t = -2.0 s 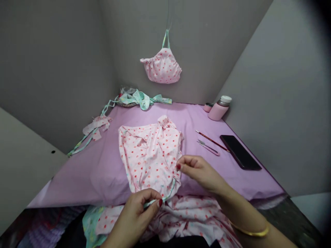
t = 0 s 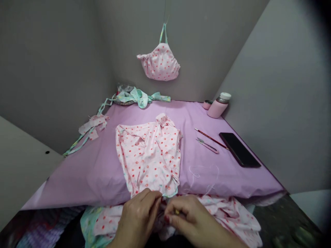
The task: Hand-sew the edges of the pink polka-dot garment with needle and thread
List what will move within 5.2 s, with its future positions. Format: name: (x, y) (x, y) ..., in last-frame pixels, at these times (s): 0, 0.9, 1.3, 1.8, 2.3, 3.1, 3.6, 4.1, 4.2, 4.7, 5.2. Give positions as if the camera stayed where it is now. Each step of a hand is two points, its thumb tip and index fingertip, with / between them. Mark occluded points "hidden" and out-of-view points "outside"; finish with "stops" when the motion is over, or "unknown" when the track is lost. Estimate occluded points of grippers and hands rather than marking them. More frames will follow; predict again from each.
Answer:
sewing needle with white thread: (164, 214) (162, 199) (164, 200) (163, 198) (164, 198) (161, 199) (162, 198) (161, 198) (162, 198) (161, 199) (161, 202)
left hand: (157, 200)/(163, 200) (155, 197)/(160, 200) (156, 198)/(161, 200) (155, 199)/(161, 194) (156, 202)/(162, 202) (155, 200)/(160, 201) (154, 200)/(159, 202) (154, 199)/(159, 201) (154, 200)/(159, 202) (154, 203)/(160, 206) (156, 206)/(162, 208)
right hand: (169, 216)/(167, 223) (169, 203)/(162, 208) (170, 203)/(165, 201) (169, 199)/(160, 199) (168, 199)/(161, 200) (171, 205)/(163, 210) (171, 205)/(162, 209) (172, 206)/(163, 210) (171, 206)/(163, 210) (171, 206)/(163, 212) (166, 204)/(158, 207)

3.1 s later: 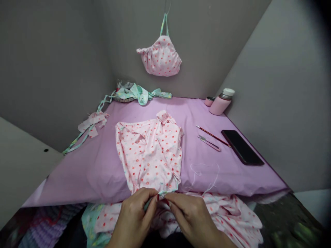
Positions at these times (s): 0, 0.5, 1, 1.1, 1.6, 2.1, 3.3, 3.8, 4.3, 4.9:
pink polka-dot garment with mint edging: (150, 153) (150, 153) (150, 153) (150, 153) (150, 153) (150, 153) (151, 158) stops
sewing needle with white thread: (162, 198) (163, 197) (162, 197) (162, 197) (162, 198) (162, 200) (163, 193) (169, 185) hidden (162, 199)
left hand: (156, 198)/(161, 200) (155, 199)/(160, 201) (154, 198)/(160, 200) (154, 199)/(160, 201) (155, 202)/(161, 205) (157, 205)/(163, 206) (155, 207)/(164, 202) (156, 209)/(165, 206) unknown
right hand: (172, 204)/(164, 209) (172, 204)/(163, 208) (173, 205)/(164, 209) (173, 205)/(164, 208) (172, 205)/(164, 211) (167, 203)/(159, 205) (170, 198)/(164, 196) (176, 178)/(172, 184) unknown

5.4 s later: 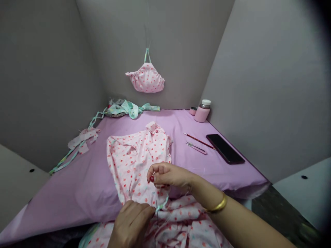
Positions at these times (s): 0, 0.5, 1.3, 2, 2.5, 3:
sewing needle with white thread: (153, 175) (151, 183) (149, 195) (169, 167) (189, 125) (164, 155)
left hand: (148, 216)/(156, 214) (138, 203)/(142, 198) (142, 204)/(148, 198) (145, 208)/(150, 209) (141, 209)/(145, 213) (142, 212)/(145, 216)
right hand: (149, 182)/(150, 182) (178, 234)/(175, 231) (153, 204)/(151, 210) (168, 157)/(170, 163) (193, 122)/(187, 129) (164, 155)/(164, 158)

